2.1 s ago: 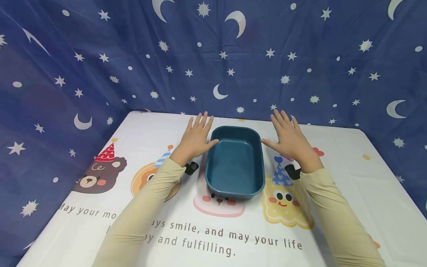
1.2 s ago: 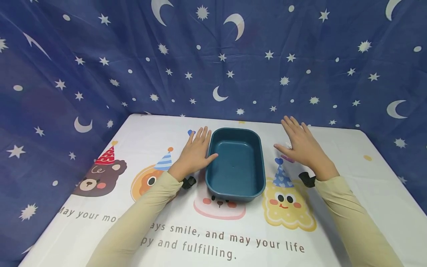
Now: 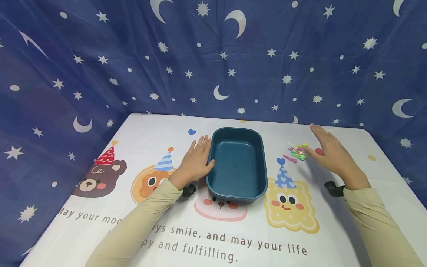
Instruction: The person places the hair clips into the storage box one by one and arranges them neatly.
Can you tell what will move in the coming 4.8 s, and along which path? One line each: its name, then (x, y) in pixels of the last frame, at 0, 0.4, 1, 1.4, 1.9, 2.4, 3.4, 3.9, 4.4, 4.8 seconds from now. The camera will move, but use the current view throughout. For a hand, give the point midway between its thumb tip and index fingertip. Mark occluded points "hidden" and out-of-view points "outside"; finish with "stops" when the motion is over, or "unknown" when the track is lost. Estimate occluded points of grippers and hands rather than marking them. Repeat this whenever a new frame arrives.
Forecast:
right hand: (307, 137) (309, 144) (308, 150) (306, 152) (304, 155) (304, 157) (304, 158) (310, 160) stops

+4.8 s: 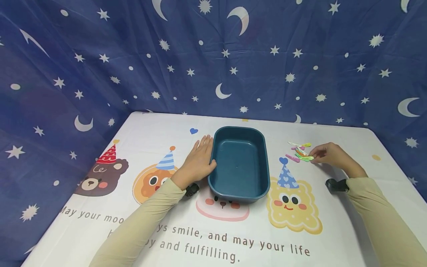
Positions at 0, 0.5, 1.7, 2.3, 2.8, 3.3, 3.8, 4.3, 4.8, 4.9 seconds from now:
neon yellow-green hair clip: (306, 158) (308, 155) (282, 135) (258, 131) (241, 132) (234, 134) (229, 138) (226, 142) (226, 146) (226, 146)
right hand: (310, 160) (312, 157) (288, 139) (263, 132) (247, 133) (239, 136) (233, 140) (231, 144) stops

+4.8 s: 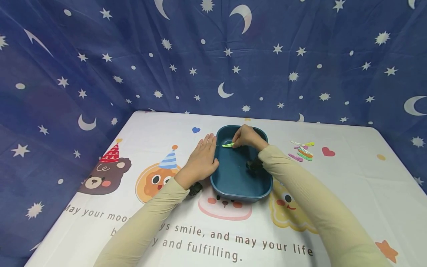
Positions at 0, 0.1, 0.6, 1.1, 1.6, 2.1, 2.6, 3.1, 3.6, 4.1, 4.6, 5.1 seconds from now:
right hand: (233, 146) (233, 146) (233, 147) (236, 147) (237, 144) (239, 138) (247, 132) (266, 133) (287, 137) (299, 144) (302, 152) (301, 157)

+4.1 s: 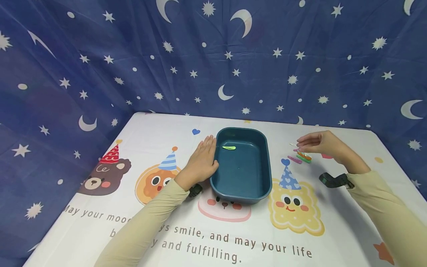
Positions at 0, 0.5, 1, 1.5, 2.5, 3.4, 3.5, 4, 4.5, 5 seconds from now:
right hand: (298, 146) (301, 154) (300, 159) (299, 161) (299, 161) (297, 163) stops

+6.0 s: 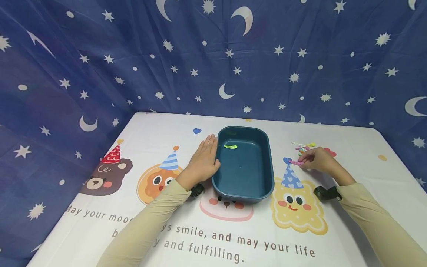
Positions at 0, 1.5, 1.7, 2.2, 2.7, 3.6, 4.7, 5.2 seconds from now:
pink hair clip: (296, 162) (294, 145) (288, 143) (272, 140) (259, 138) (238, 140) (229, 146) (229, 148)
right hand: (299, 165) (297, 148) (291, 146) (277, 143) (264, 140) (243, 142) (233, 147) (233, 149)

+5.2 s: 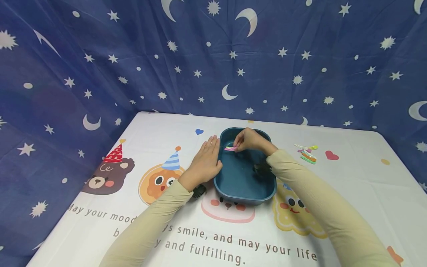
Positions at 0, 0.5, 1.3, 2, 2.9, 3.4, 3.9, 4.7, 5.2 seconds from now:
right hand: (235, 150) (236, 151) (237, 153) (237, 153) (238, 154) (238, 153) (238, 150) (241, 140) (250, 137)

